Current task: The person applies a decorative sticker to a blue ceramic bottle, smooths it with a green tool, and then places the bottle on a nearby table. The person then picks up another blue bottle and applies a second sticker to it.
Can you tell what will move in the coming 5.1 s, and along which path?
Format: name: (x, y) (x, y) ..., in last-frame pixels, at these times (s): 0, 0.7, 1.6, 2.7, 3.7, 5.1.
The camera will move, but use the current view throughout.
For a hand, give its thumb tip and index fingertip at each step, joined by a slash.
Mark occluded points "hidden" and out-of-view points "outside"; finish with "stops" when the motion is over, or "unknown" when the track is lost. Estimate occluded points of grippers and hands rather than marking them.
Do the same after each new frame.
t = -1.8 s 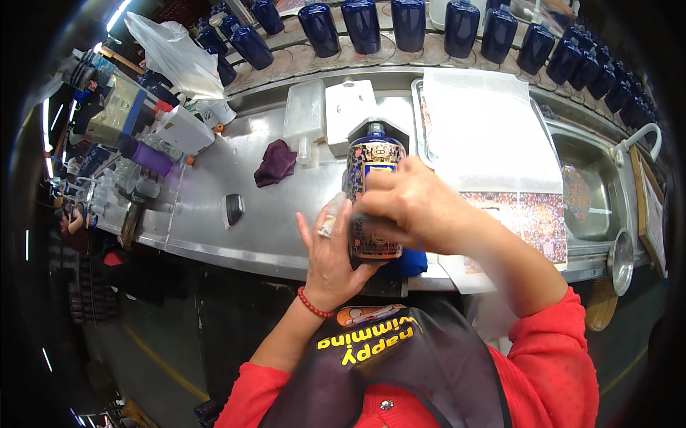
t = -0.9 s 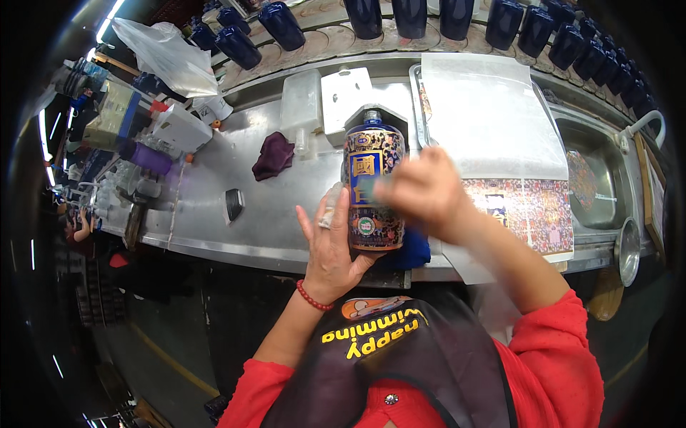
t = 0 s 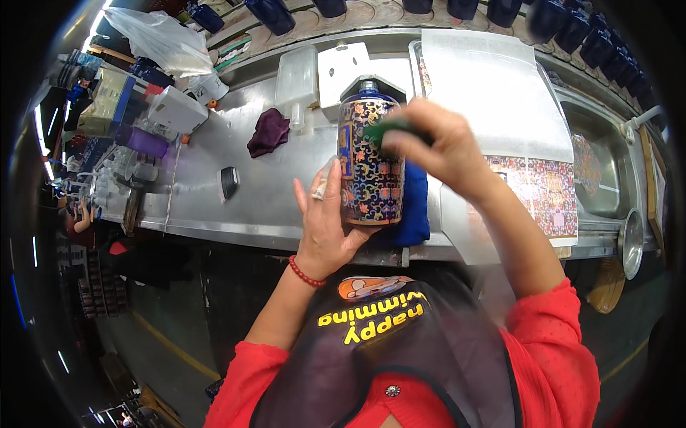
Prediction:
green plastic squeegee: (392, 132) (428, 210) (411, 219) (413, 208) (413, 165) (414, 125)
left hand: (382, 228)/(332, 161) (378, 240)/(353, 195) (374, 237)/(363, 199) (375, 240)/(364, 202) (387, 219)/(358, 144) (393, 185)/(358, 108)
right hand: (388, 176)/(386, 158) (432, 212)/(427, 194) (412, 246)/(389, 210) (411, 234)/(388, 197) (416, 198)/(389, 150) (409, 156)/(386, 106)

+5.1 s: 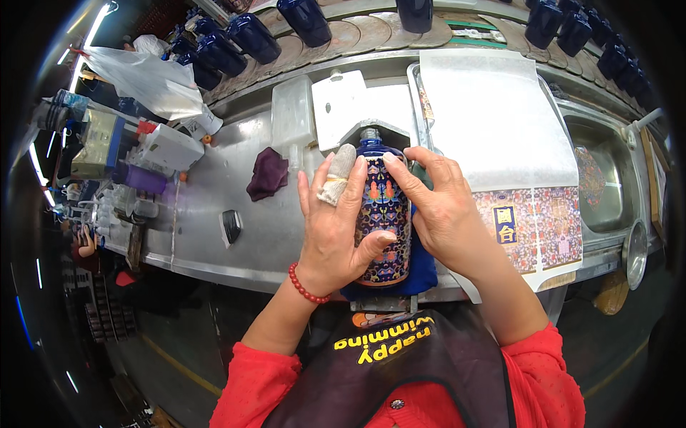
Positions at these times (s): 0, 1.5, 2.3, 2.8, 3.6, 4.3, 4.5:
left hand: (400, 244)/(359, 160) (405, 281)/(361, 218) (411, 253)/(351, 196) (407, 256)/(348, 197) (378, 260)/(349, 175) (376, 241)/(347, 167) (371, 234)/(348, 161)
right hand: (415, 205)/(390, 157) (418, 253)/(429, 201) (424, 241)/(435, 192) (430, 246)/(443, 192) (432, 238)/(448, 172) (436, 223)/(450, 159) (421, 211)/(434, 153)

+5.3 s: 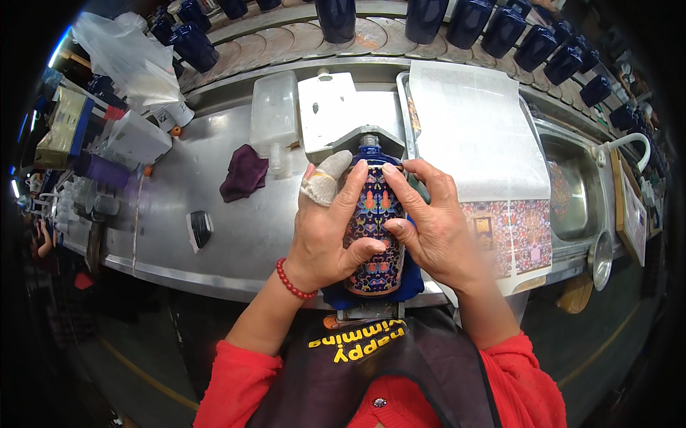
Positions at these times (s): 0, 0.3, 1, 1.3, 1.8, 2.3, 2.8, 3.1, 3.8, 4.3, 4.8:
green plastic squeegee: (418, 188) (420, 189) (424, 191) (424, 191) (429, 206) (403, 195) (409, 184) (407, 185) (416, 195) stops
right hand: (387, 225)/(387, 172) (388, 227)/(389, 171) (390, 226)/(396, 169) (392, 229)/(397, 170) (419, 216)/(425, 189) (416, 212)/(413, 197) (423, 207)/(420, 192) (419, 204)/(417, 190) (432, 206)/(431, 195) stops

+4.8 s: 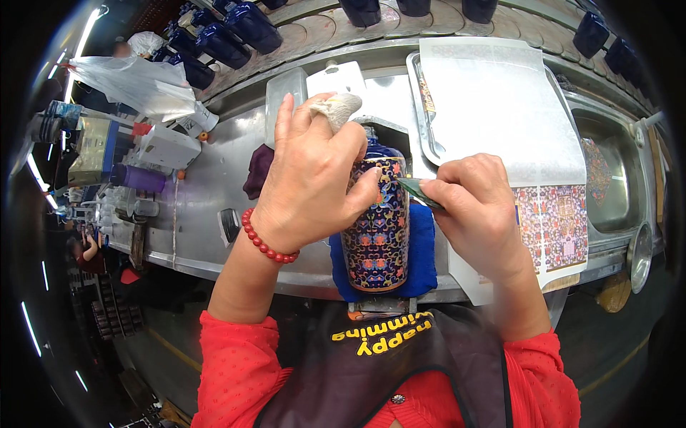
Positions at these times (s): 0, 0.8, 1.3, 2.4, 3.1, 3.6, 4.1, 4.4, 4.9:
green plastic squeegee: (417, 190) (395, 175) (391, 174) (408, 169) (410, 170) (411, 169) hidden hidden hidden
left hand: (365, 167)/(351, 154) (341, 162)/(340, 148) (339, 175)/(339, 160) (378, 219)/(360, 159) (379, 215)/(364, 162) (378, 216)/(363, 162) (373, 206)/(355, 160) (374, 196)/(362, 160) (356, 159)/(350, 145)
right hand: (435, 201)/(429, 189) (412, 202)/(404, 183) (412, 195)/(399, 180) (411, 197)/(382, 158) (412, 196)/(382, 162) (413, 196)/(387, 161) (414, 197)/(387, 159) unknown

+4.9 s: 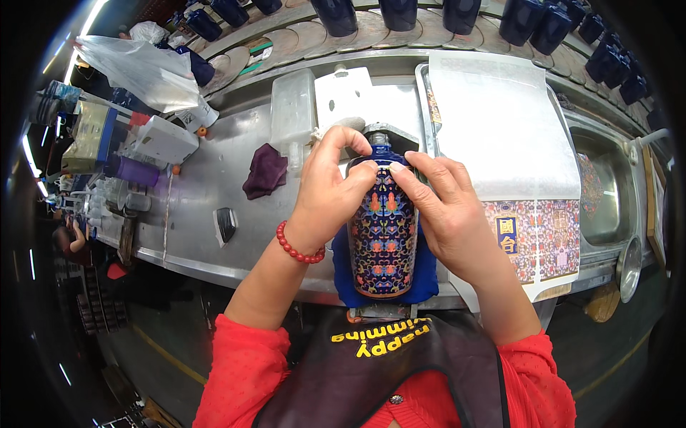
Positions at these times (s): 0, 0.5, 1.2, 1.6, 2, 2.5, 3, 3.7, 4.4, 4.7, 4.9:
green plastic squeegee: hidden hidden hidden (435, 184) (426, 185) (425, 188) (423, 191) (424, 193) (427, 194) (435, 198) (438, 199)
left hand: (368, 165)/(362, 151) (368, 164)/(366, 147) (369, 165)/(362, 153) (370, 169)/(364, 152) (371, 170)/(368, 150) (372, 170)/(368, 154) (371, 171)/(368, 154) (371, 171)/(369, 156) (370, 172)/(367, 155) (372, 167)/(369, 146) (373, 165)/(373, 139)

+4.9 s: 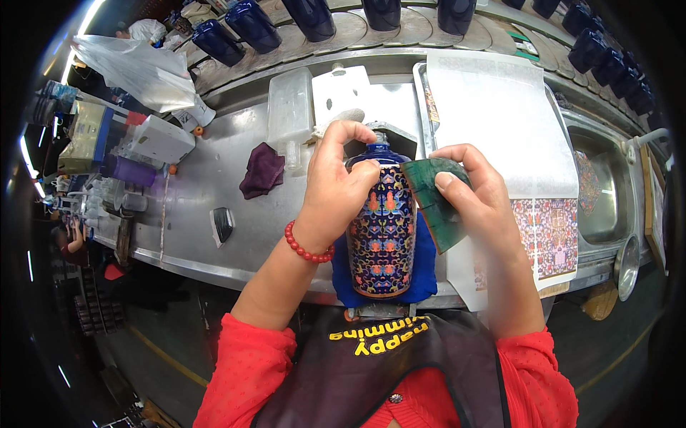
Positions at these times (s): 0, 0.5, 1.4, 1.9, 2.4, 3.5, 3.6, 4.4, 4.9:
green plastic squeegee: (436, 198) hidden hidden hidden hidden (422, 191) (420, 182) (424, 267) (424, 270)
left hand: (371, 164)/(371, 138) (368, 163)/(364, 140) (401, 264)/(374, 163) (386, 250)/(364, 176) (397, 244)/(373, 173) (378, 270)/(341, 175) (376, 271)/(339, 175) (388, 322)/(369, 253) (393, 325)/(377, 267)
right hand: (436, 176)/(429, 162) (433, 197)/(403, 159) (424, 215)/(399, 174) (423, 213)/(397, 176) (418, 212)/(395, 174) (398, 229)/(388, 215) (400, 217)/(387, 203) (420, 272)/(422, 259) (417, 276)/(416, 267)

